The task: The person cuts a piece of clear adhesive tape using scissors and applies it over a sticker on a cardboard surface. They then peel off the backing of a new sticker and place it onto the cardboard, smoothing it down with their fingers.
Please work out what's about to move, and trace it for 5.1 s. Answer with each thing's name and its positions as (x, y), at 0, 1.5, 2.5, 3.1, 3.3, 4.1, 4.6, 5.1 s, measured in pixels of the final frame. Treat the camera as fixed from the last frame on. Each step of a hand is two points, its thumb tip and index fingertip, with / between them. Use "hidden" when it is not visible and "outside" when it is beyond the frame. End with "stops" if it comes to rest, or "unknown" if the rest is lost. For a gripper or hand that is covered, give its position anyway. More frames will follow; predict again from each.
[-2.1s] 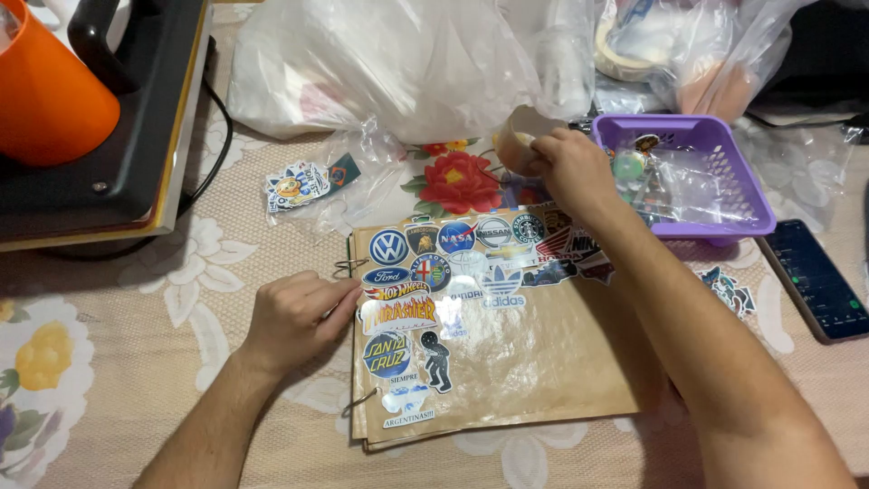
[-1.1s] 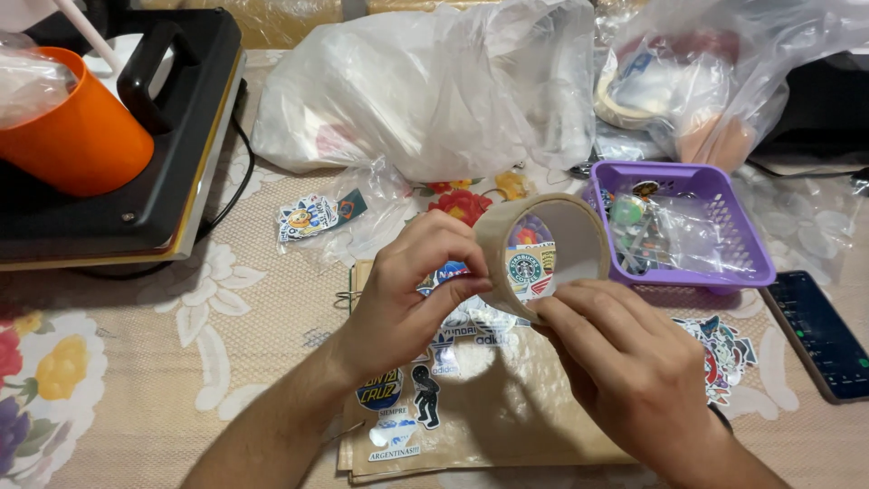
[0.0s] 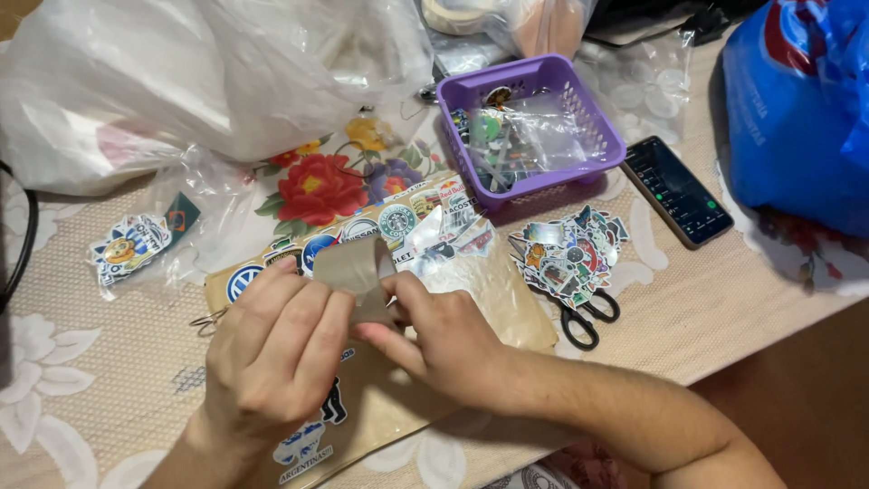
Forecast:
roll of clear adhesive tape: (356, 281) (381, 289) (392, 289) (394, 287) (394, 284) (396, 274) stops
black-handled scissors: (573, 307) (591, 331) (466, 260) (457, 261) (457, 260) (473, 245) (464, 270) (466, 250)
left hand: (341, 312)/(345, 295) (354, 268)/(361, 263) (405, 218)/(399, 221) (403, 224)/(403, 230) (405, 220)/(406, 231) (241, 225)/(232, 190) (466, 149)/(461, 150) (470, 142)/(439, 106)
right hand: (363, 333)/(386, 299) (618, 373)/(608, 313) (494, 300)/(515, 263) (479, 297)/(500, 262) (480, 298)/(500, 264) (501, 282)/(493, 242) (491, 308)/(497, 281) (489, 294)/(493, 274)

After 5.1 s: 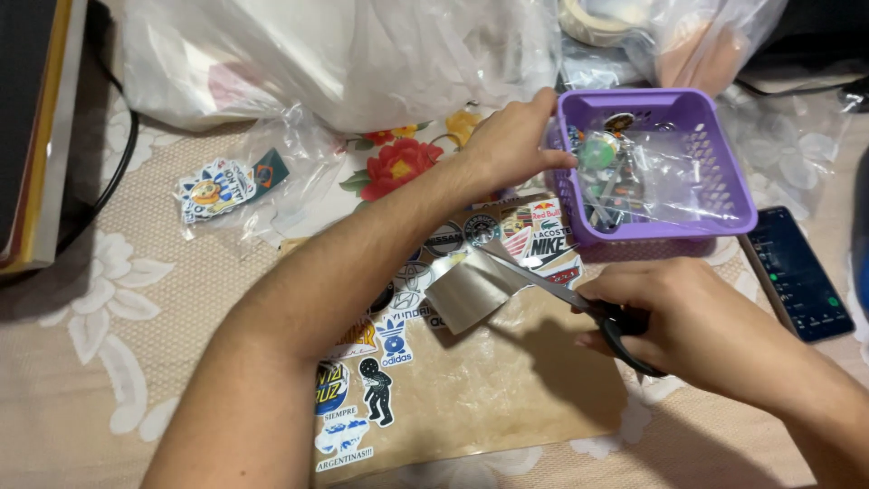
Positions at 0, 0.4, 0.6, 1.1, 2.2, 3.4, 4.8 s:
black-handled scissors: (581, 303) (585, 300) (584, 299) (582, 301) (523, 291) (570, 271) (571, 264)
left hand: (577, 167)/(553, 120) (502, 304)/(518, 268) (507, 282)/(507, 270) (514, 271)/(521, 242) (495, 246)/(466, 251) (512, 252)/(482, 239) (512, 247)/(483, 234)
right hand: (574, 343)/(582, 321) (600, 335)/(589, 303) (623, 315)/(603, 298) (520, 367)/(532, 293) (477, 305)/(508, 301) (572, 333)/(598, 285) (578, 333)/(571, 268)

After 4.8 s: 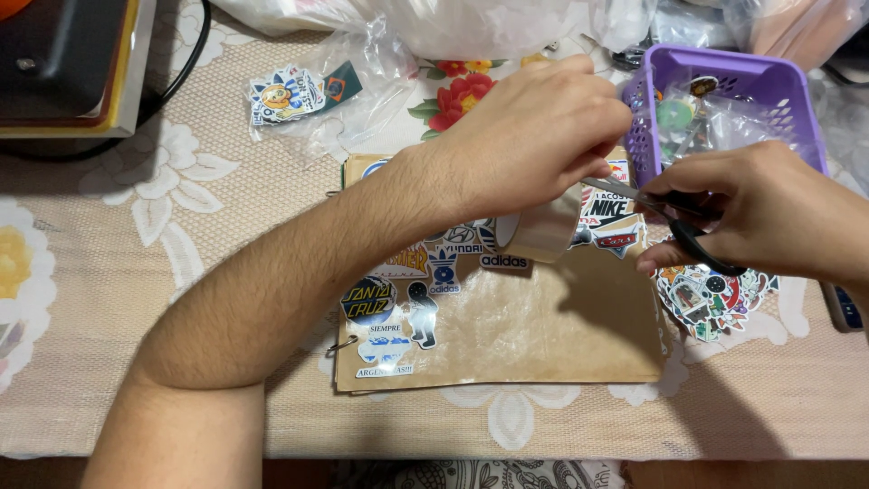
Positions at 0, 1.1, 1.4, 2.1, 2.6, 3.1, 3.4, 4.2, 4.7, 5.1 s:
black-handled scissors: (654, 205) (649, 205) (647, 207) (645, 211) (657, 203) (658, 202) (658, 201) (662, 206) (652, 198) (695, 201)
left hand: (613, 170)/(590, 151) (610, 171)/(587, 152) (613, 168)/(589, 148) (612, 166)/(589, 147) (608, 166)/(583, 153) (611, 165)/(585, 149) (612, 168)/(585, 149) (615, 192)/(653, 104) (556, 174)/(647, 88) (567, 173)/(635, 49)
right hand: (649, 274)/(652, 211) (644, 274)/(647, 208) (641, 271)/(644, 210) (638, 277)/(651, 218) (643, 269)/(645, 208) (645, 268)/(643, 203) (647, 268)/(643, 204) (645, 257)/(641, 203) (638, 227)/(652, 193) (679, 256)/(700, 205)

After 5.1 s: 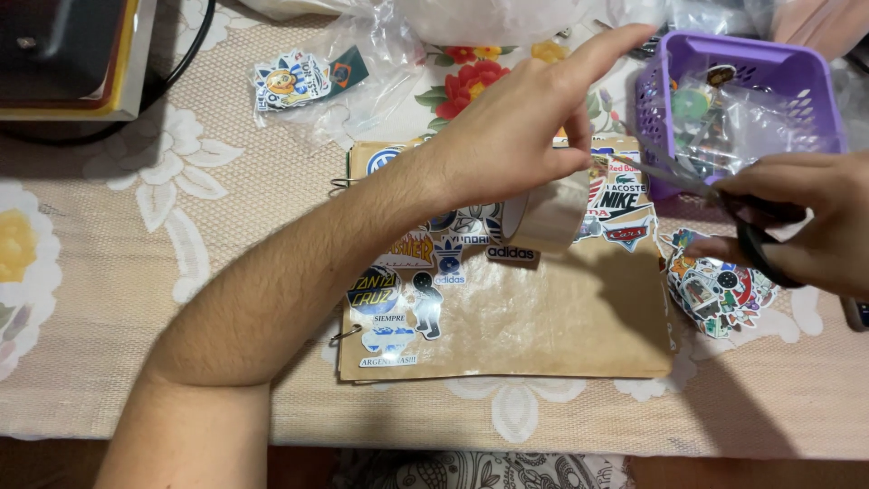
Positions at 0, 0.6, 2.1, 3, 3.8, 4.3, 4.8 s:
black-handled scissors: (709, 194) (667, 202) (663, 190) (658, 173) (639, 207) stops
left hand: (577, 164)/(653, 33) (575, 151)/(652, 46) (585, 147)/(669, 46) (556, 168)/(673, 38) (555, 162)/(671, 33) (580, 161)/(664, 15) (548, 185)/(622, 45)
right hand: (691, 251)/(714, 199) (671, 268)/(672, 208) (653, 252)/(659, 203) (674, 162)/(682, 166) (641, 259)/(666, 222) (640, 250)/(669, 224) (650, 213)/(654, 201)

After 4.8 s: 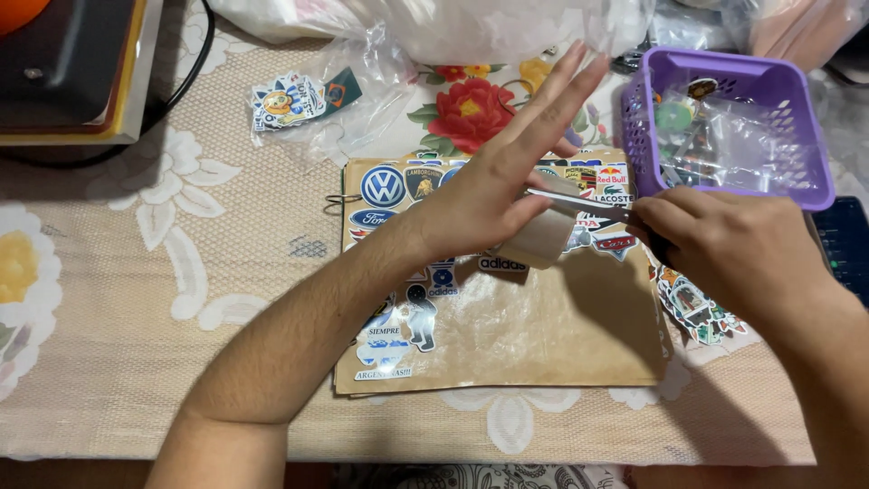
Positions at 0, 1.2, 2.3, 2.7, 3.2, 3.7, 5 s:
roll of clear adhesive tape: (538, 225) (542, 219) (530, 209) (532, 206) (534, 205) (536, 207) (524, 89)
black-handled scissors: (619, 215) (616, 282) stops
left hand: (537, 199)/(598, 68) (544, 192)/(602, 102) (542, 179)/(571, 89) (536, 182)/(580, 90) (538, 183)/(583, 92) (539, 185)/(585, 94) (521, 231)/outside
right hand: (638, 224)/(642, 213) (572, 212)/(576, 194) (568, 203)/(587, 184) (573, 192)/(579, 179) (574, 188)/(577, 187) (570, 190)/(572, 193) (770, 170)/(625, 114)

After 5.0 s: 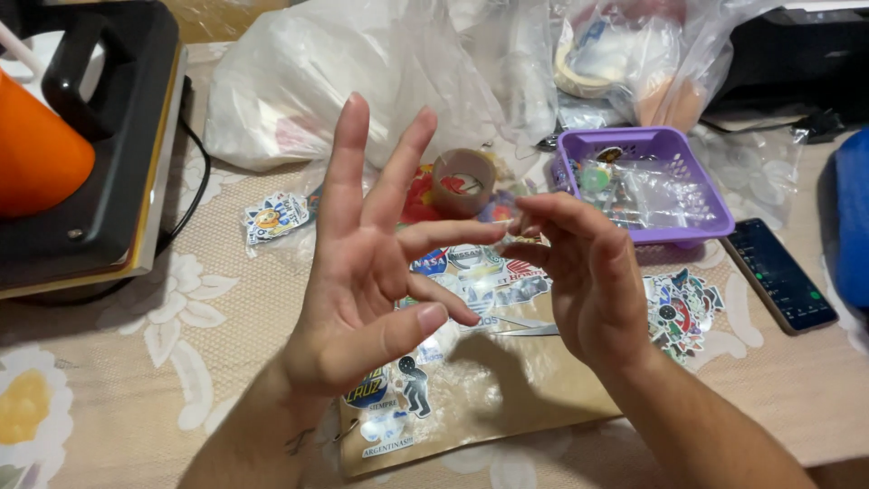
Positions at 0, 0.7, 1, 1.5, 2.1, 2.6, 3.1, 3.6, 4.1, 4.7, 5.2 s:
black-handled scissors: (546, 330) (546, 330) (546, 330) (546, 330) (546, 330) (546, 330) (546, 330) (546, 330) (546, 330) (546, 330) (573, 327)
small piece of clear tape: hidden hidden hidden hidden (650, 339) (667, 298) (699, 302) (651, 244) (650, 239) hidden hidden
left hand: (450, 307)/(348, 113) (426, 295)/(333, 134) (425, 289)/(321, 134) (430, 297)/(349, 139) (567, 445)/(568, 263) (544, 418)/(544, 229) (540, 366)/(527, 242) (532, 353)/(517, 211) (532, 358)/(529, 215) (561, 353)/(556, 351) (562, 364)/(538, 342)
right hand: (617, 236)/(528, 204) (682, 245)/(668, 255) (697, 236)/(699, 257) (702, 232)/(700, 258) (685, 355)/(630, 311) (714, 302)/(674, 275) (744, 325)/(745, 310) (649, 244)/(652, 248) (650, 236)/(651, 245) (668, 251)/(664, 250) (599, 359)/(569, 323)

